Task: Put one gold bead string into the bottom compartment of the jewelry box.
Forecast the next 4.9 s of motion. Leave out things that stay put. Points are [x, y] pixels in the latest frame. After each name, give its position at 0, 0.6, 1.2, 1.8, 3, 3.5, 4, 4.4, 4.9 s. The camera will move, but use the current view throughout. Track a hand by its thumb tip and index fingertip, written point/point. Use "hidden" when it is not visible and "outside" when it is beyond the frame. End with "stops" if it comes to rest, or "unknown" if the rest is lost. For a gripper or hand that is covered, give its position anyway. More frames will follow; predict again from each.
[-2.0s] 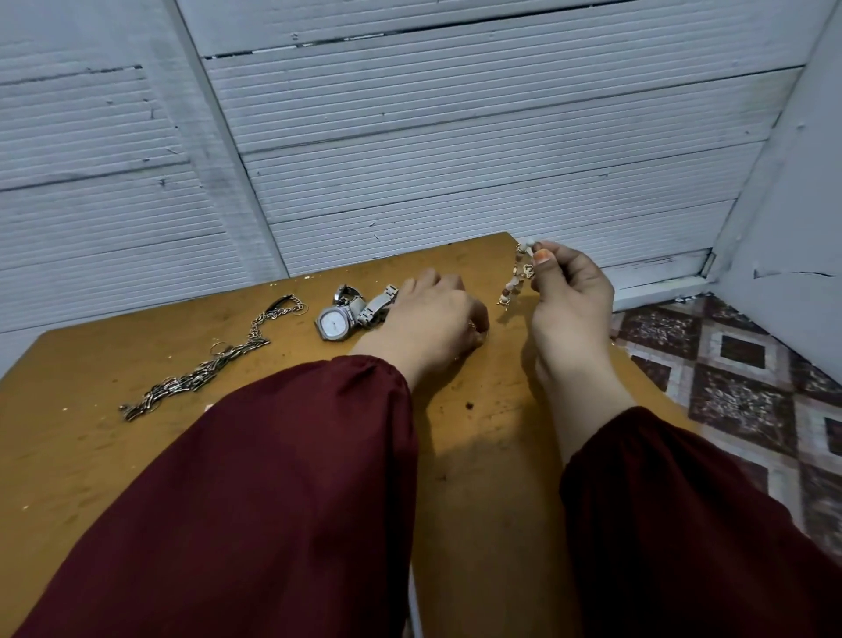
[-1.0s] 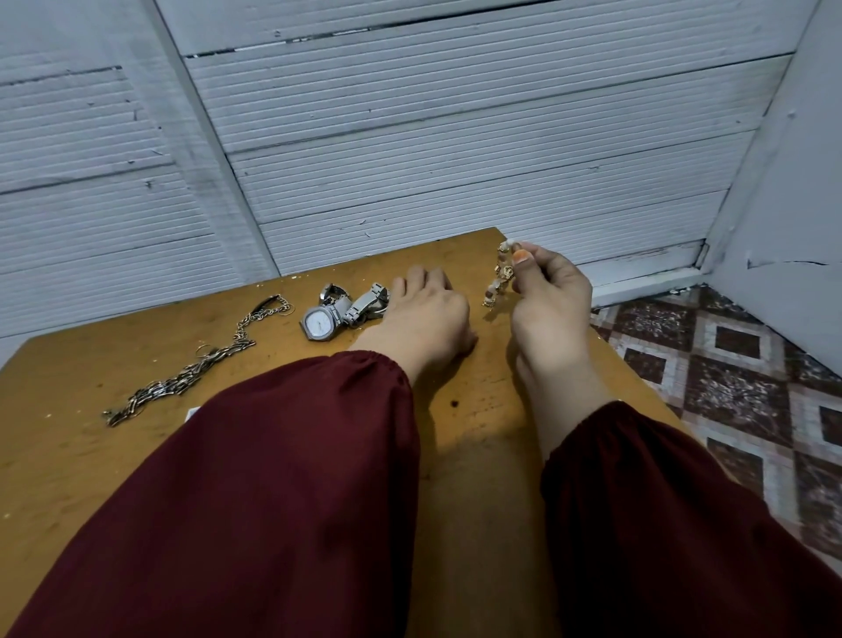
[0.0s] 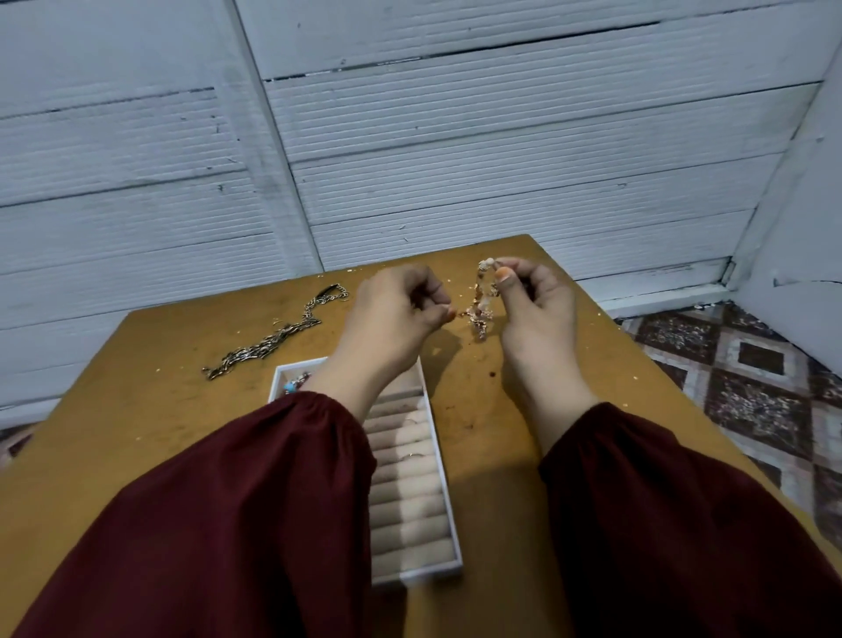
gold bead string: [482, 300] [382, 420] [286, 537] [298, 543] [314, 550] [319, 550] [315, 542] [306, 565] [309, 563]
thin gold ring: [459, 314] [271, 443] [211, 508] [219, 509] [215, 511] [223, 503] [220, 505] [224, 505] [227, 503]
left hand: [451, 310]/[446, 307] [267, 441]/[262, 435] [207, 497]/[189, 506] [206, 496]/[197, 502] [209, 493]/[192, 508] [211, 495]/[204, 498] [210, 495]/[197, 502] [212, 494]/[205, 497] [212, 496]/[207, 496]
right hand: [501, 267]/[495, 263] [405, 382]/[390, 387] [301, 503]/[283, 506] [312, 506]/[292, 516] [312, 521]/[322, 523] [341, 496]/[332, 487] [280, 485]/[281, 482] [317, 540]/[311, 547] [325, 535]/[302, 527]

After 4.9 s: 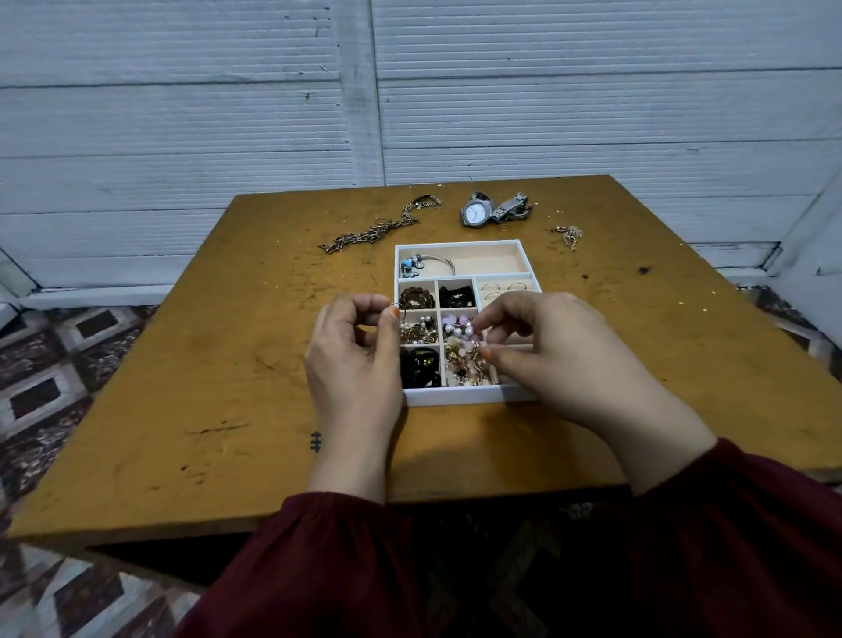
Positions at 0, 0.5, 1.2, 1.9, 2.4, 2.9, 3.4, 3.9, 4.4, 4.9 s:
right hand: [481, 344]/[469, 332] [475, 310]/[464, 315] [468, 309]/[457, 317] [477, 315]/[471, 309] [468, 337]/[470, 331] [455, 343]/[463, 344] [456, 327]/[447, 329] [472, 344]/[465, 342] [465, 351]/[460, 334] [457, 361]/[445, 334]

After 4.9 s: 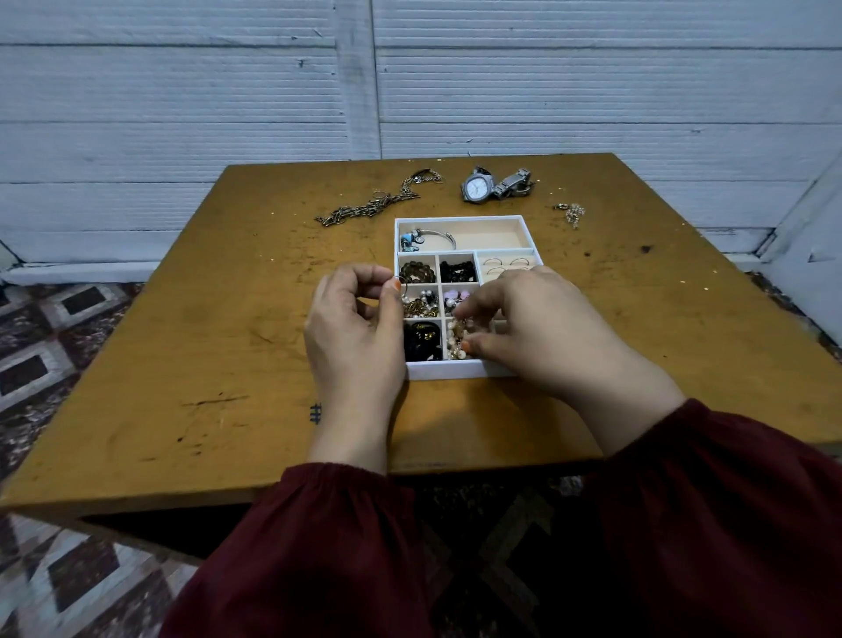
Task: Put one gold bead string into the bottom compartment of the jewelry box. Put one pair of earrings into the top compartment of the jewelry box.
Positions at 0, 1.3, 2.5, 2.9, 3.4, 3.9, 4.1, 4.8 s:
thin gold ring: [403, 287] [409, 288] [533, 293] [531, 300] stops
left hand: [388, 280]/[391, 276] [395, 282]/[397, 277] [540, 276]/[541, 275] [536, 287]/[543, 284] [530, 294]/[549, 292] [528, 289]/[551, 286] [505, 267]/[547, 255] [531, 210]/[567, 213]
right hand: [459, 335]/[447, 308] [531, 298]/[520, 282] [571, 322]/[571, 284] [572, 323]/[571, 286] [571, 321]/[573, 285] [573, 323]/[573, 284] [573, 320]/[572, 283] [598, 244]/[592, 233]

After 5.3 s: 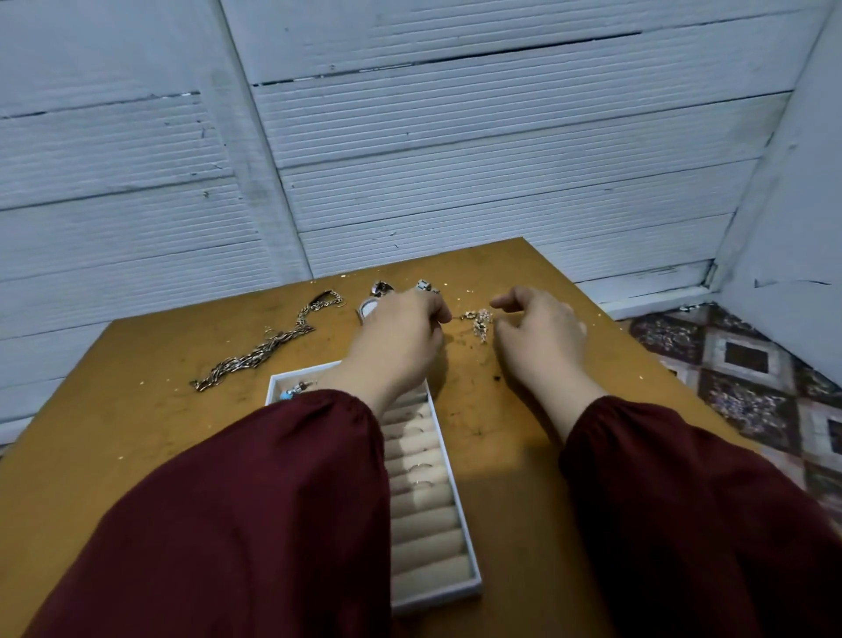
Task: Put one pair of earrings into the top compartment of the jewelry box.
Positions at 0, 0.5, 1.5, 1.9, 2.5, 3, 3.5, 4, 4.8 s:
sparkly dangling earring: [468, 317] [470, 314] [445, 307] [444, 306] [442, 312] [430, 323] [425, 339] [385, 391] [171, 526]
sparkly dangling earring: [482, 326] [482, 326] [478, 332] [474, 333] [482, 308] [490, 322] [497, 364] [463, 378] [293, 498]
left hand: [432, 323]/[449, 316] [467, 306]/[460, 302] [433, 275]/[438, 273] [433, 275]/[440, 273] [436, 285]/[439, 285] [429, 285]/[430, 287] [428, 293]/[428, 294] [396, 327]/[393, 321] [231, 436]/[227, 420]
right hand: [500, 312]/[493, 299] [511, 289]/[499, 279] [477, 311]/[474, 309] [472, 315]/[475, 317] [488, 286]/[490, 289] [495, 298]/[497, 296] [495, 335]/[484, 332] [449, 328]/[460, 311] [286, 446]/[302, 423]

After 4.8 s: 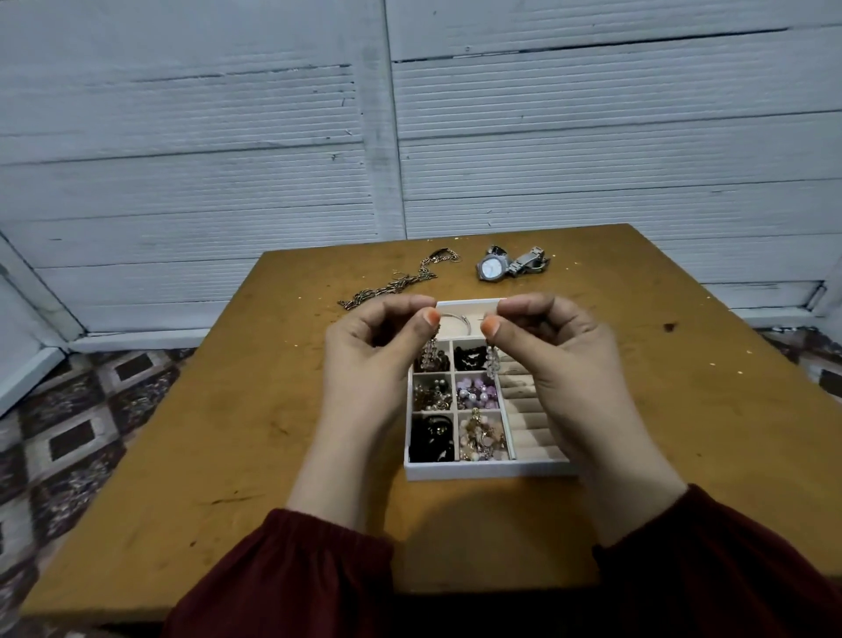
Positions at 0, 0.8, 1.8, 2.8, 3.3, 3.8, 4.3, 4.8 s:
sparkly dangling earring: [491, 359] [480, 354] [480, 349] [473, 360] [432, 351] [427, 360] stops
left hand: [438, 316]/[438, 304] [423, 321]/[423, 309] [444, 336]/[444, 336] [380, 363]/[366, 336] [388, 380]/[373, 346] stops
right hand: [482, 327]/[500, 310] [470, 328]/[484, 315] [476, 322]/[490, 307] [465, 326]/[479, 311] [425, 318]/[430, 308] [417, 331]/[419, 329] [413, 331]/[416, 333] [419, 337]/[431, 339]

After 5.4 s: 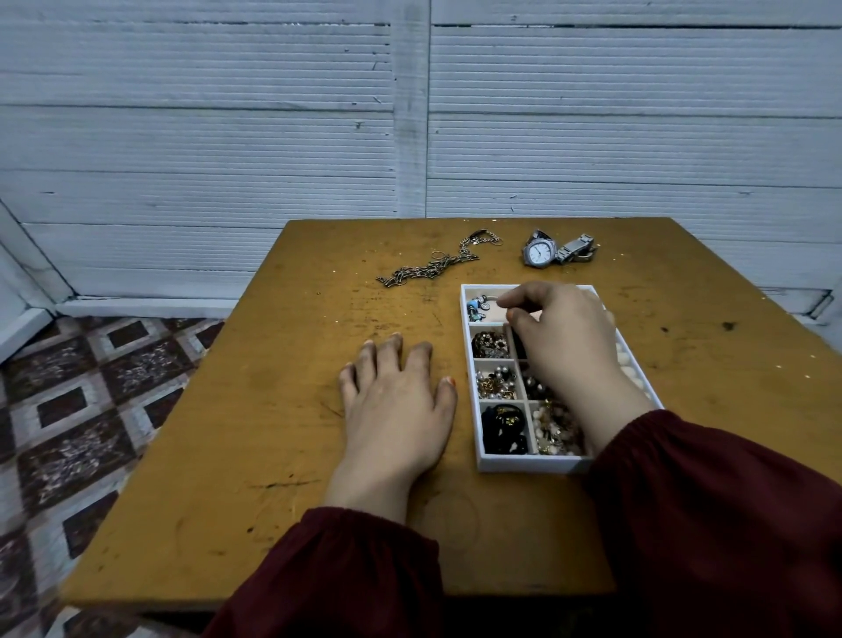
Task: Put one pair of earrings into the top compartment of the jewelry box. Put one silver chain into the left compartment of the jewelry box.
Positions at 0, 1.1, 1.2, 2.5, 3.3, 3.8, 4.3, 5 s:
silver chain: [435, 267] [435, 267] [435, 267] [435, 267] [446, 267] [413, 271] [413, 275] [424, 275]
thin metal ring: hidden hidden hidden [400, 279] [400, 279] [400, 279] [404, 267] [410, 248]
left hand: [448, 366]/[427, 328] [464, 308]/[453, 294] [458, 292]/[454, 281] [375, 267]/[374, 260] [394, 266]/[389, 263] [379, 259]/[377, 262] [395, 261]/[385, 271] [407, 273]/[394, 272]
right hand: [512, 302]/[499, 299] [511, 286]/[505, 283] [511, 277]/[503, 272] [417, 253]/[425, 255] [459, 253]/[468, 262] [418, 257]/[415, 260] [400, 261]/[388, 255] [406, 258]/[407, 253]

